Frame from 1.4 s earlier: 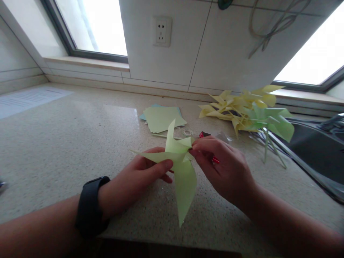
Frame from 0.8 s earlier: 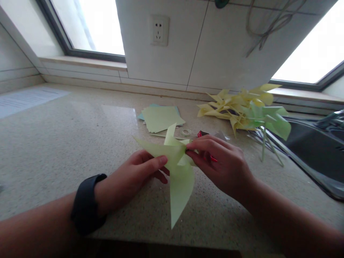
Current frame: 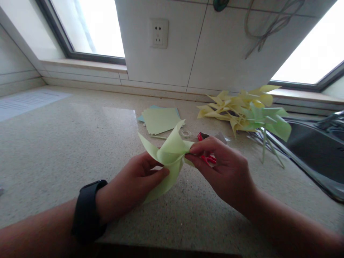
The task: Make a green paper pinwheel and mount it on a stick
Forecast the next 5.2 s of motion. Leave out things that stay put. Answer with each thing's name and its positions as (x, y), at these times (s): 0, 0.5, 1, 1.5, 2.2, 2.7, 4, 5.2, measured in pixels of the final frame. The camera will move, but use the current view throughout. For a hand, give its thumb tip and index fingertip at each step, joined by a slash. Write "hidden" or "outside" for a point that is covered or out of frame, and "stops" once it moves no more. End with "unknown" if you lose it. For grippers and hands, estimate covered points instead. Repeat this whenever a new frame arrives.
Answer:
green pinwheel paper: (172, 156) (169, 159) (171, 156) (171, 155) (170, 159) (170, 160) (165, 152) (172, 158)
left hand: (174, 169)/(176, 155) (173, 171)/(180, 162) (172, 169)/(177, 157) (172, 168)/(177, 162) (175, 170)/(184, 162) (164, 157)/(175, 157) (170, 153)/(171, 144) (157, 159)/(161, 147)
right hand: (189, 155)/(191, 155) (185, 158)/(188, 158) (191, 154)/(192, 154) (192, 154)/(194, 153) (183, 156)/(181, 152) (178, 159)/(179, 153) (166, 169)/(167, 164) (198, 182)/(195, 184)

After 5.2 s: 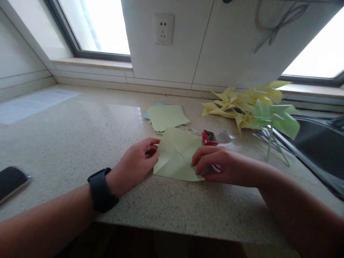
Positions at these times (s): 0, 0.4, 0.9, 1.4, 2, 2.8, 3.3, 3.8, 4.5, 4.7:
left hand: (162, 154)/(167, 144) (159, 154)/(158, 138) (149, 164)/(151, 155) (150, 162)/(156, 157) (151, 166)/(155, 157) (149, 159)/(153, 157) (162, 187)/(170, 183) (162, 189)/(171, 184) (143, 155)/(147, 154) (143, 154)/(147, 153)
right hand: (202, 177)/(199, 179) (203, 174)/(201, 175) (207, 147)/(205, 148) (202, 151)/(201, 150) (206, 147)/(204, 147) (201, 175)/(198, 172) (197, 197)/(198, 188) (196, 196)/(199, 191) (197, 188)/(199, 191) (197, 190)/(198, 193)

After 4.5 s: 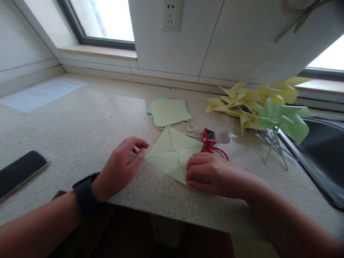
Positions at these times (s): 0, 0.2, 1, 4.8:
right hand: (189, 183)/(192, 185) (189, 185)/(190, 187) (219, 129)/(220, 133) (192, 185)/(194, 182)

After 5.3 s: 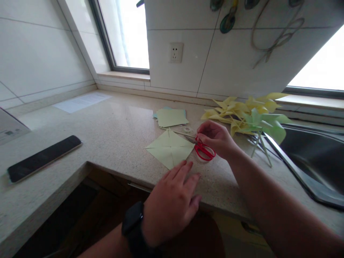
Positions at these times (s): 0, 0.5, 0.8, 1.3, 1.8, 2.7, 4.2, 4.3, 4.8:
green pinwheel paper: (170, 148) (168, 150) (167, 160) (175, 162) (181, 148) (184, 147) (182, 144) stops
left hand: (199, 198)/(203, 178) (174, 178)/(175, 164) (176, 200)/(176, 179) (169, 172)/(168, 174) (179, 147)/(175, 152) (182, 148)/(177, 155) (178, 150)/(180, 149) stops
right hand: (197, 136)/(200, 133) (190, 139)/(192, 138) (189, 141)/(190, 140) (190, 140)/(189, 139) (191, 139)/(189, 138) (185, 148)/(188, 147) (182, 146)/(182, 146) (182, 145)/(182, 145) (182, 147)/(185, 145)

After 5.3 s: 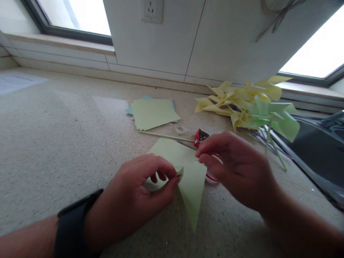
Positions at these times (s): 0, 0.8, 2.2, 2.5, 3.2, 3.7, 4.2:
small metal pin: (178, 175) (177, 174) (180, 181) (180, 182) (184, 192) stops
left hand: (174, 179)/(173, 183) (171, 177)/(170, 183) (172, 183)/(175, 188) (173, 185)/(175, 189) (176, 191)/(181, 196) stops
right hand: (201, 157)/(202, 155) (214, 164)/(206, 164) (196, 173)/(189, 174) (195, 175)/(185, 172) (194, 185)/(198, 182) (195, 188)/(200, 189) (196, 187)/(200, 191)

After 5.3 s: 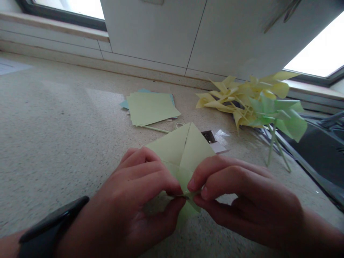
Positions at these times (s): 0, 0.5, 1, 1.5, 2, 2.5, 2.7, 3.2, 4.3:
green pinwheel paper: (180, 169) (180, 171) (179, 172) (181, 173) (184, 179) (185, 184) (187, 184) (182, 180) (179, 172)
small metal pin: (184, 196) (186, 204) (186, 208) (187, 214) (186, 211) (183, 198) (183, 197) (178, 191) (183, 201)
left hand: (177, 197)/(179, 202) (178, 197)/(180, 205) (179, 198)/(180, 211) (179, 203)/(182, 217) (178, 204)/(184, 214) (176, 197)/(185, 201) (176, 196)/(180, 204) (168, 190)/(178, 194) (169, 194)/(174, 206)
right hand: (200, 205)/(204, 204) (192, 206)/(192, 202) (207, 179)/(206, 176) (206, 141)/(204, 136) (203, 153)/(198, 143) (203, 174)/(189, 163) (206, 182)/(187, 164) (207, 186)/(192, 184) (195, 186)/(194, 182)

